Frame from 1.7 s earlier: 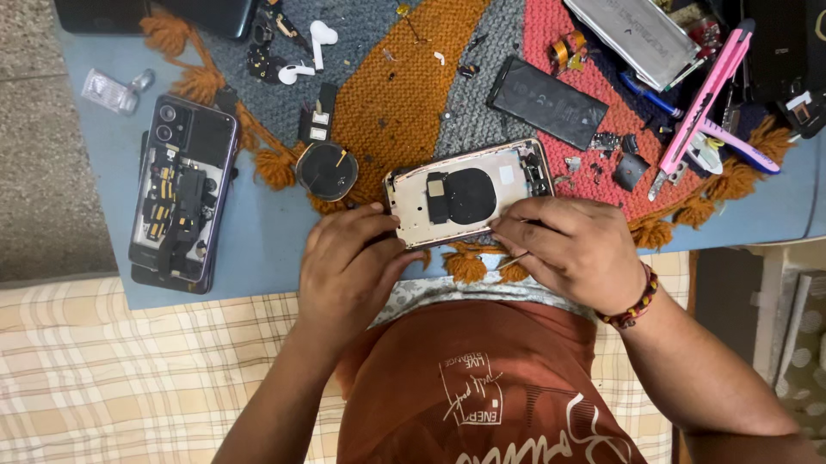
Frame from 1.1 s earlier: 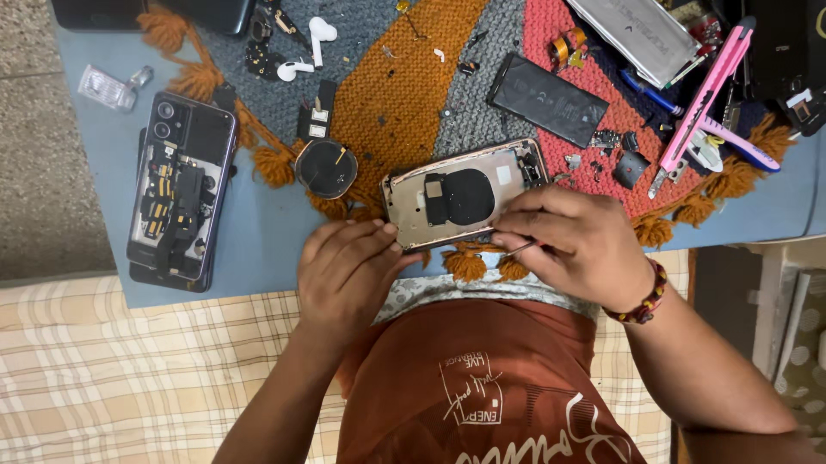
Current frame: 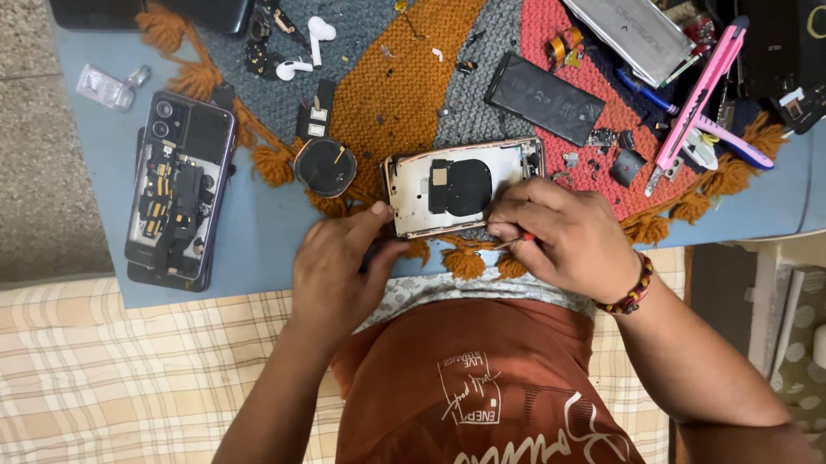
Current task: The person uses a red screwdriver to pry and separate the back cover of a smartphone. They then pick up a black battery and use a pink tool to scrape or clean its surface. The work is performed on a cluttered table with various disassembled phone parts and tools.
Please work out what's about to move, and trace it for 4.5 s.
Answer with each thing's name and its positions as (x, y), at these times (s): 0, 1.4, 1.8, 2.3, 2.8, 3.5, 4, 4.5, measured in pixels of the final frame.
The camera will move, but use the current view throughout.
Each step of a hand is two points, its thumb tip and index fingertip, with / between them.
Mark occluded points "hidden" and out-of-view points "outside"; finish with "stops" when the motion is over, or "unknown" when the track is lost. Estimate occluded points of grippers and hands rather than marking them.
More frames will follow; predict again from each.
small red screwdriver: (525, 237) (569, 173) (548, 209) (529, 207) stops
left hand: (402, 246)/(381, 208) (387, 256)/(400, 234) (389, 256)/(407, 229) (408, 258)/(401, 238) (401, 231)/(396, 199) (392, 196)/(388, 169) (389, 197)/(383, 167) (396, 188)/(386, 184)
right hand: (503, 234)/(496, 220) (531, 170)/(550, 151) (499, 244)/(504, 172) (486, 235)/(480, 171) (489, 233)/(481, 164) (491, 234)/(485, 173) stops

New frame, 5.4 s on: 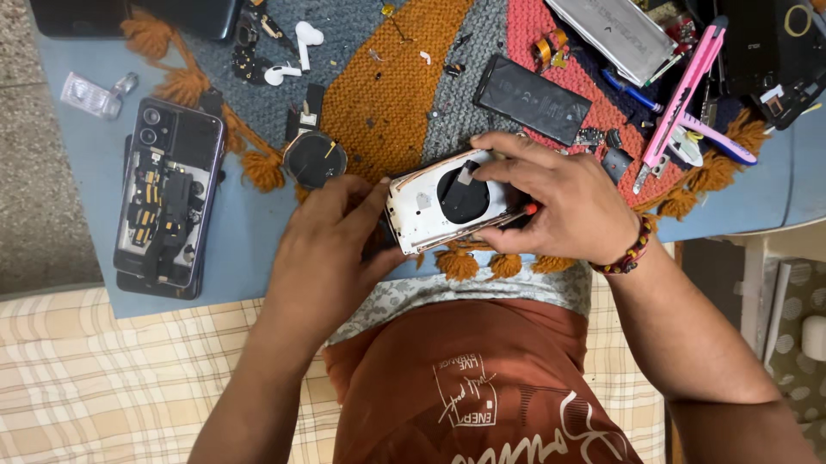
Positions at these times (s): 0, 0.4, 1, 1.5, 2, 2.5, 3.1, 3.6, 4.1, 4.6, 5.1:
thin rose-gold frame strip: hidden hidden hidden hidden hidden (383, 213) (386, 213) (388, 212) (385, 210) (378, 200) (377, 195)
left hand: (403, 256)/(383, 183) (398, 261)/(382, 180) (395, 251)/(392, 222) (372, 252)/(389, 244) (400, 259)/(388, 234) (393, 254)/(379, 239) (392, 247)/(397, 244) (386, 238)/(397, 238) (383, 231)/(393, 232) (391, 230)/(361, 182) (387, 238)/(393, 235)

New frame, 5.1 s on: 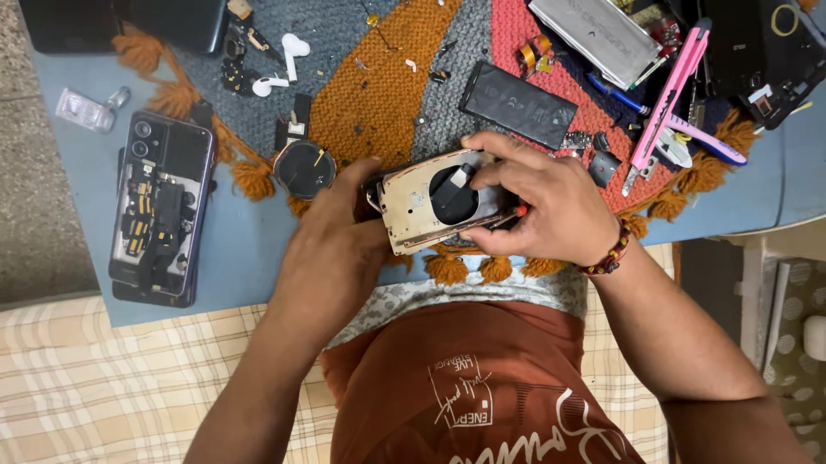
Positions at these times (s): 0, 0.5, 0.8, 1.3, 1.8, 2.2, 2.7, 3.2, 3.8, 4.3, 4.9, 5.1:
small red screwdriver: (519, 211) (519, 210) (522, 209) (521, 208) (518, 211) (520, 213) (517, 215) (516, 217) (508, 221) (510, 247) (482, 316) (481, 326)
thin rose-gold frame strip: (372, 201) (372, 200) (369, 204) (365, 211) hidden hidden hidden (355, 236) (338, 232) (393, 241) (418, 243) (410, 262)
left hand: (383, 244)/(388, 241) (381, 238)/(392, 230) (379, 237)/(390, 224) (366, 251)/(389, 239) (371, 227)/(366, 208) (376, 215)/(357, 182) (383, 213)/(375, 203) (384, 221)/(362, 188) (358, 238)/(353, 209) (408, 276)/(400, 231) (422, 282)/(408, 241) (420, 284)/(398, 243)
right hand: (472, 230)/(481, 186) (473, 231)/(484, 187) (473, 228)/(484, 185) (475, 230)/(485, 184) (471, 229)/(482, 185) (471, 231)/(483, 185) (468, 238)/(477, 189) (467, 242)/(470, 190) (461, 241)/(466, 186) (463, 247)/(468, 206) (436, 303)/(440, 282) (435, 307)/(433, 287)

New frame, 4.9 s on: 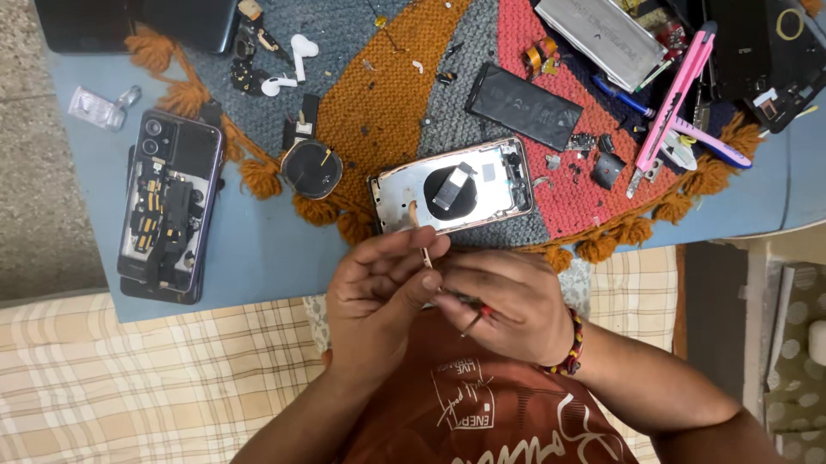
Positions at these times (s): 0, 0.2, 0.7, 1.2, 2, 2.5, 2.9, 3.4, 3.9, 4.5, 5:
small red screwdriver: (484, 312) (483, 322) (450, 297) (420, 274) (417, 268) (420, 274) (415, 267) (413, 262) (430, 254) (442, 233) (444, 231)
thin rose-gold frame strip: (421, 240) (413, 258) (391, 221) (382, 213) stops
left hand: (425, 279)/(411, 238) (423, 281)/(401, 239) (376, 237)/(365, 212) (376, 226)/(374, 197) (382, 219)/(376, 177) (382, 218)/(375, 175) (385, 221)/(374, 175) (379, 226)/(372, 172) (383, 231)/(369, 171) (411, 248)/(378, 169) (408, 249)/(375, 168)
right hand: (438, 299)/(442, 278) (437, 303)/(436, 283) (417, 274)/(412, 258) (400, 265)/(391, 242) (400, 262)/(390, 241) (403, 264)/(396, 245) (399, 259)/(393, 242) (398, 255)/(390, 237) (404, 259)/(400, 213) (420, 246)/(404, 190) (421, 245)/(407, 195)

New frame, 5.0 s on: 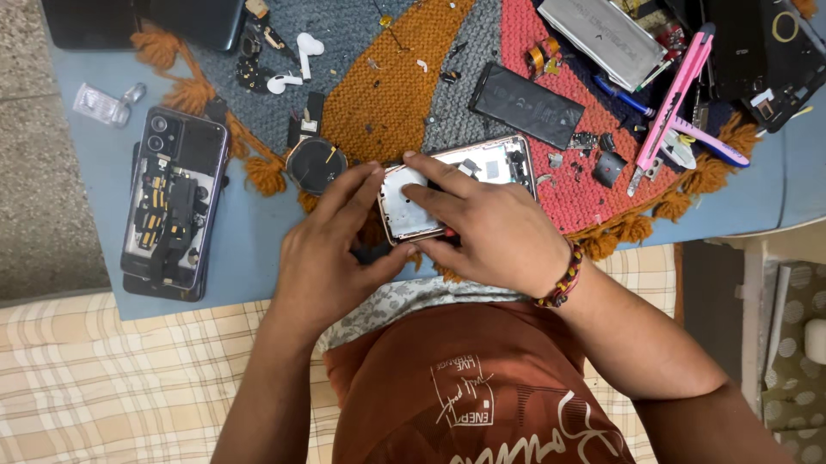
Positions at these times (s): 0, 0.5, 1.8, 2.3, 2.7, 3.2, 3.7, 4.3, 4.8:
small red screwdriver: (448, 232) (450, 233) (454, 231) (454, 230) (454, 230) (454, 230) (455, 232) (454, 236) (476, 250)
right hand: (425, 246)/(412, 196) (428, 247)/(413, 196) (419, 246)/(408, 166) (418, 245)/(408, 168) (418, 245)/(407, 165) (418, 246)/(406, 168) (425, 250)/(406, 176) (423, 251)/(414, 218) (480, 276)/(465, 237)

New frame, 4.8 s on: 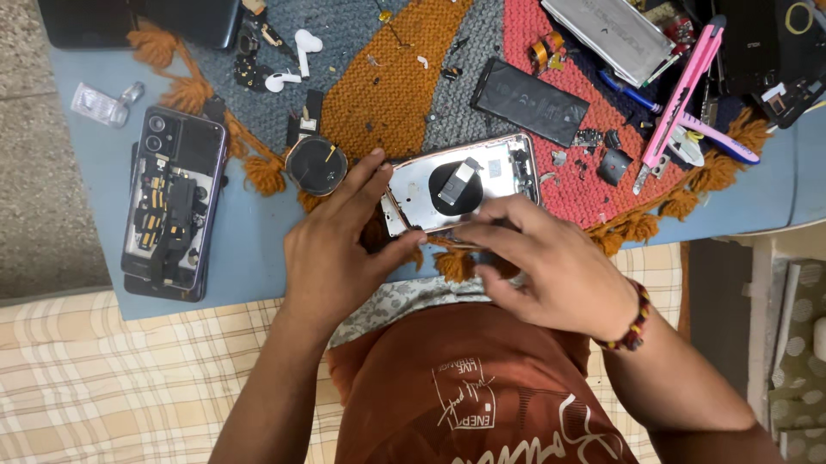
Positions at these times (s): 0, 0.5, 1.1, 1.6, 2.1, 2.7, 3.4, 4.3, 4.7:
rose-gold phone housing with black coil: (458, 186) (458, 183) (456, 183) (453, 186) (451, 184) (393, 95) stops
small red screwdriver: (475, 247) (490, 225) (452, 293) (519, 207) (578, 132) (642, 144) (558, 242) (545, 193) (552, 188)
black phone battery: (529, 102) (529, 102) (529, 102) (529, 102) (527, 102) (581, 104) (461, 191) stops
thin rose-gold frame strip: (395, 202) (396, 200) (382, 179) hidden hidden hidden (336, 130) stops
left hand: (420, 241)/(386, 168) (423, 240)/(392, 180) (406, 229)/(411, 186) (462, 242)/(435, 169) (455, 235)/(445, 148) (411, 153)/(368, 55) (443, 189)/(450, 155) (469, 228)/(464, 185) (468, 227)/(465, 186)
right hand: (480, 274)/(463, 234) (481, 214)/(476, 186) (415, 292)/(401, 223) (519, 149)/(523, 111) (540, 151)/(545, 95) (572, 149)/(611, 116) (488, 237)/(515, 207) (499, 194)/(512, 176) (504, 191)/(514, 175)

